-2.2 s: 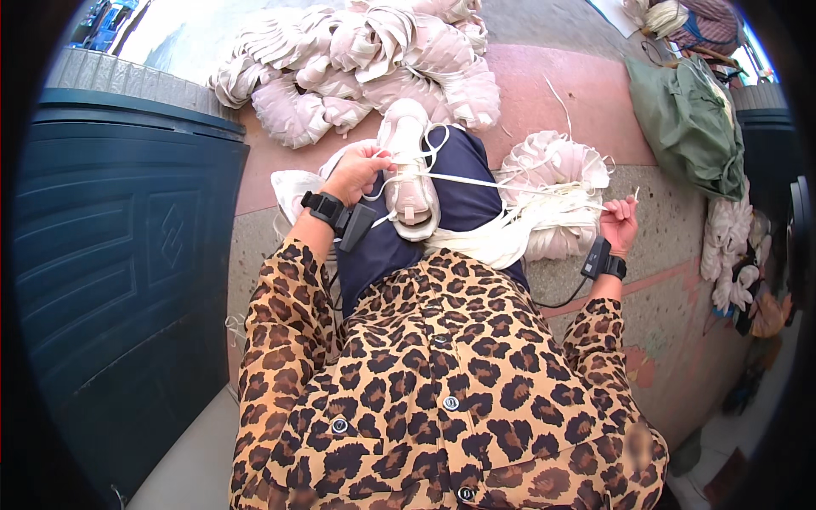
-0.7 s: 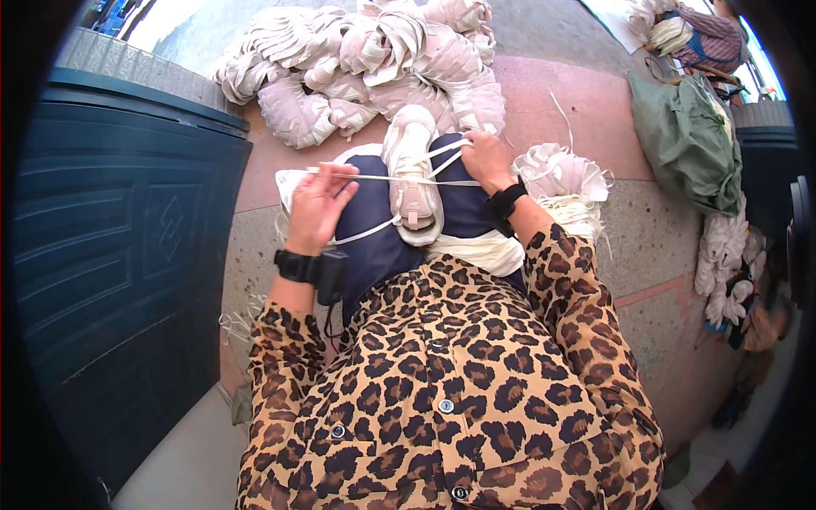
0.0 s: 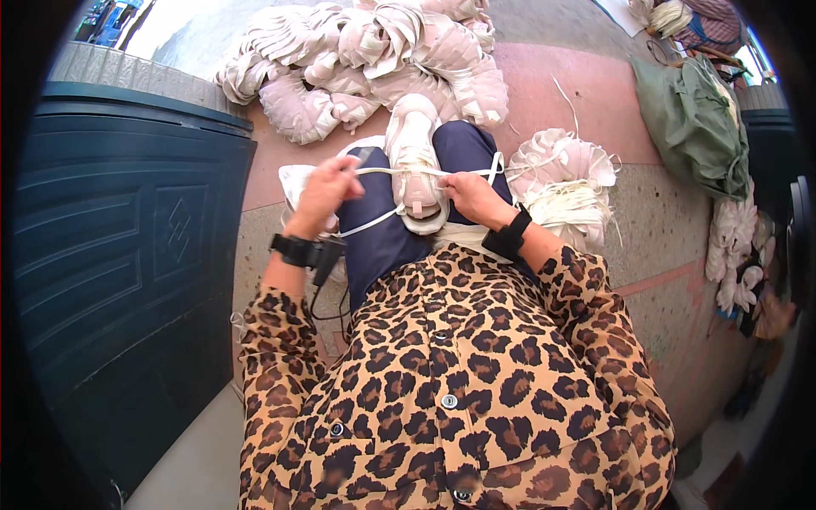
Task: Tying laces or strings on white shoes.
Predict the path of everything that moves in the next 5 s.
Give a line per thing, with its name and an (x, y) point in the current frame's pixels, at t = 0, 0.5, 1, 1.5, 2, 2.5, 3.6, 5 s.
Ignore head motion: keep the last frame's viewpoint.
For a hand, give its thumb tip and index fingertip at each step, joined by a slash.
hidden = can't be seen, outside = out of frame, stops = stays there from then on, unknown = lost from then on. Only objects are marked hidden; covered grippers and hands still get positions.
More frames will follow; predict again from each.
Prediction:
left hand: (349, 167)/(356, 163) (392, 183)/(390, 180) (389, 175)/(387, 177) (393, 179)/(392, 180) (400, 178)/(393, 174) (385, 167)/(386, 164) (393, 172)/(389, 175) (281, 118)/(294, 119)
right hand: (448, 188)/(445, 188) (445, 180)/(446, 179) (443, 177)/(439, 172) (446, 178)/(446, 177) (448, 169)/(451, 165) (445, 170)/(441, 167) (411, 180)/(417, 179) (483, 139)/(476, 137)

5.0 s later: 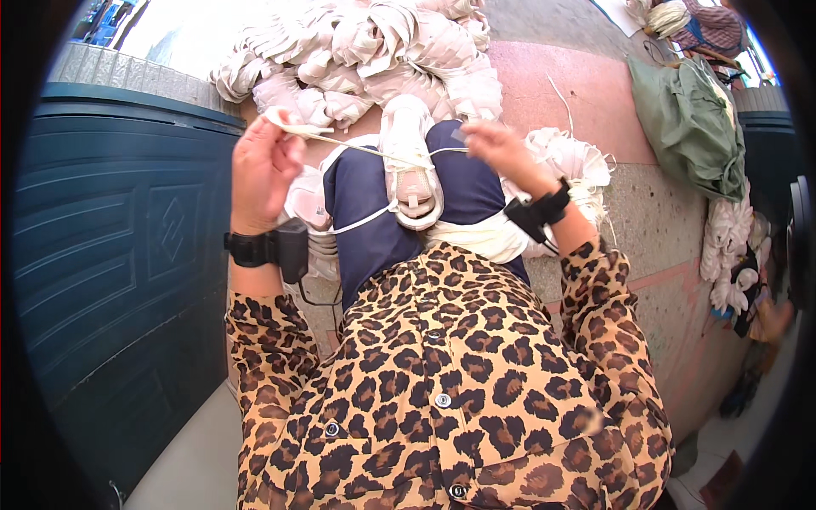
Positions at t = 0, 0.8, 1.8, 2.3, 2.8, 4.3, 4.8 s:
white and pink shoe upper: (306, 196) (306, 196) (306, 196) (306, 196) (300, 198) (415, 153) (416, 171)
left hand: (270, 118)/(282, 119) (378, 182)/(378, 184) (397, 190)/(397, 181) (407, 122)/(402, 123) (285, 194)/(271, 193) (365, 239)/(357, 215) (391, 256)/(386, 223)
right hand: (475, 137)/(468, 135) (440, 182)/(441, 180) (434, 186)/(435, 185) (420, 117)/(425, 120) (465, 239)/(469, 232) (442, 181)/(430, 183) (444, 194)/(430, 197)

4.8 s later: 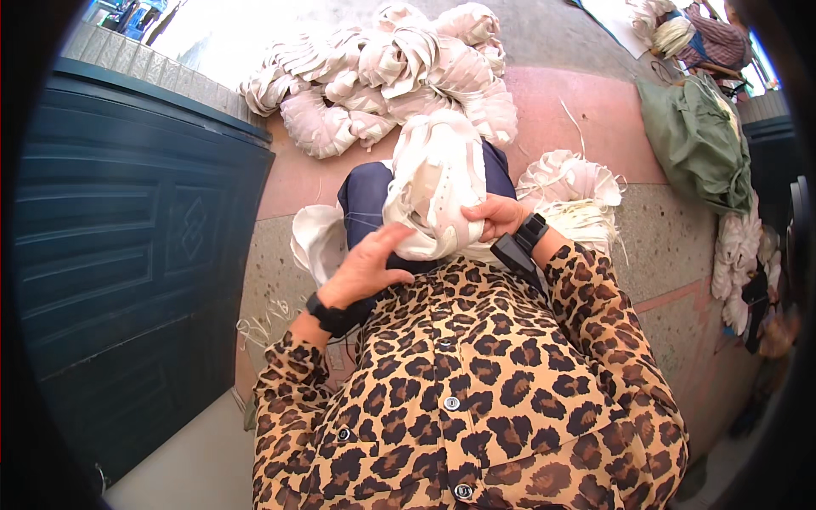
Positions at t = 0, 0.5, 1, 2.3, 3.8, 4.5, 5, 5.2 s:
white shoelace: hidden (489, 222) (492, 224) (417, 137) (428, 178) (431, 174) (427, 173) (422, 171)
left hand: (410, 266)/(407, 234) (429, 249)/(429, 238) (412, 226)/(410, 220) (399, 124)/(396, 125) (424, 179)/(416, 177) (427, 175)/(420, 175) (423, 180)/(416, 176) (420, 182)/(412, 166)
right hand: (462, 209)/(448, 212) (488, 192)/(483, 187) (484, 188)/(484, 178) (424, 136)/(426, 141) (436, 171)/(441, 174) (441, 171)/(445, 173) (443, 178)/(436, 171) (432, 174)/(425, 164)

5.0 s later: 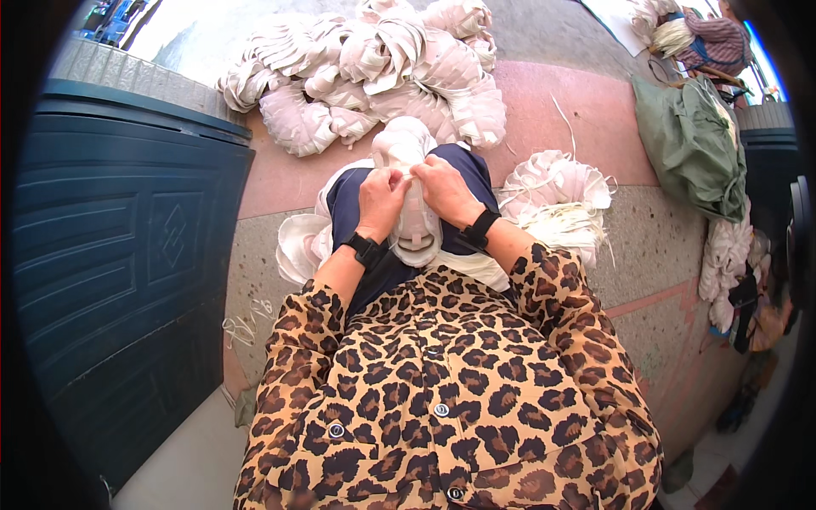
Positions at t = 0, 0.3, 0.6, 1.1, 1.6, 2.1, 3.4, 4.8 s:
left hand: (405, 183)/(398, 179) (401, 185)/(394, 168) (398, 175)/(395, 171) (108, 290)/(111, 288) (278, 199)/(279, 188) (379, 181)/(377, 181) (401, 191)/(385, 185) (394, 189)/(394, 176)
right hand: (426, 181)/(419, 174) (414, 177)/(407, 166) (410, 168)/(413, 155) (627, 172)/(623, 174) (547, 151)/(540, 154) (434, 179)/(434, 181) (427, 185)/(433, 179) (408, 189)/(410, 184)

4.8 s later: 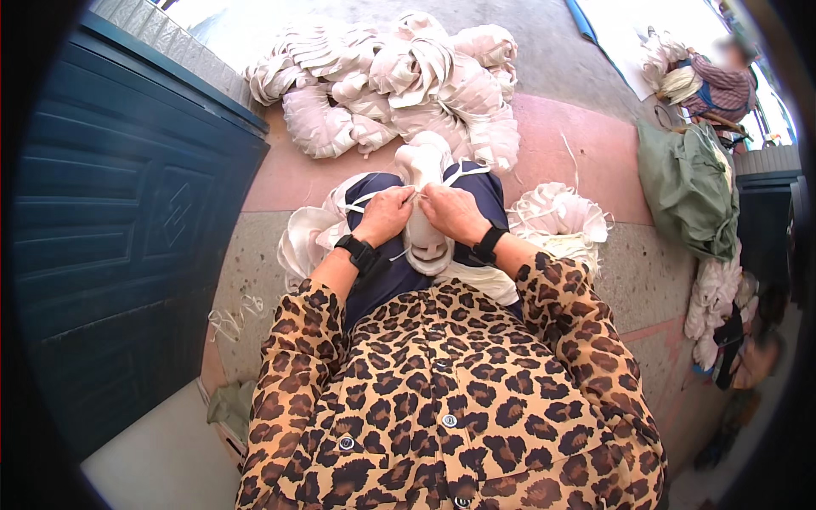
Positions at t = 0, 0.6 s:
white shoelace: (420, 191) (440, 190)
left hand: (411, 201)/(412, 189) (433, 222)/(433, 211)
right hand: (426, 202)/(428, 198) (453, 226)/(458, 227)

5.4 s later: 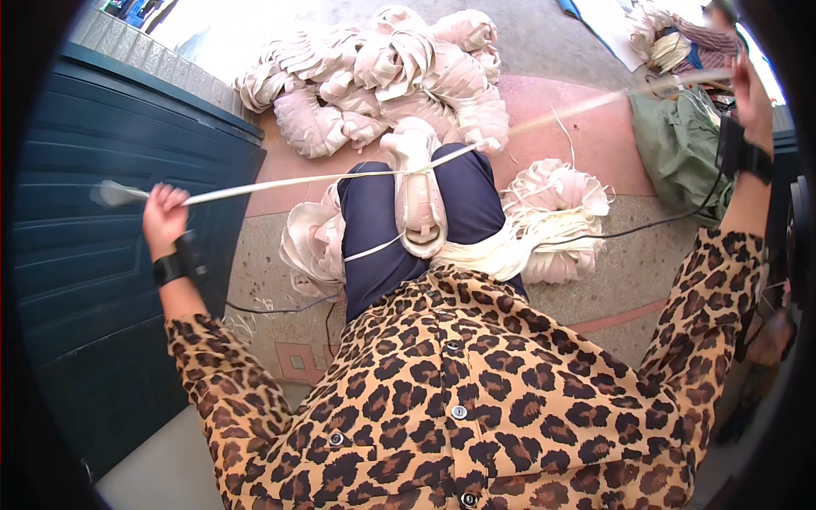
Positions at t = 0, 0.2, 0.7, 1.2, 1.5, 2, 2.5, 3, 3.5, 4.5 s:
white shoelace: (414, 171) (413, 175) (416, 176) (412, 176) (416, 174) (413, 176) (430, 170) (425, 156) (439, 169) (414, 171)
left hand: (164, 181)/(160, 198) (155, 245)/(154, 257) (398, 190)/(396, 193) (391, 187)/(387, 190) (400, 188)/(396, 191) (407, 200)/(395, 193) (424, 174)/(418, 171) (426, 152)/(416, 141) (403, 150)/(404, 134) (367, 169)/(363, 167)

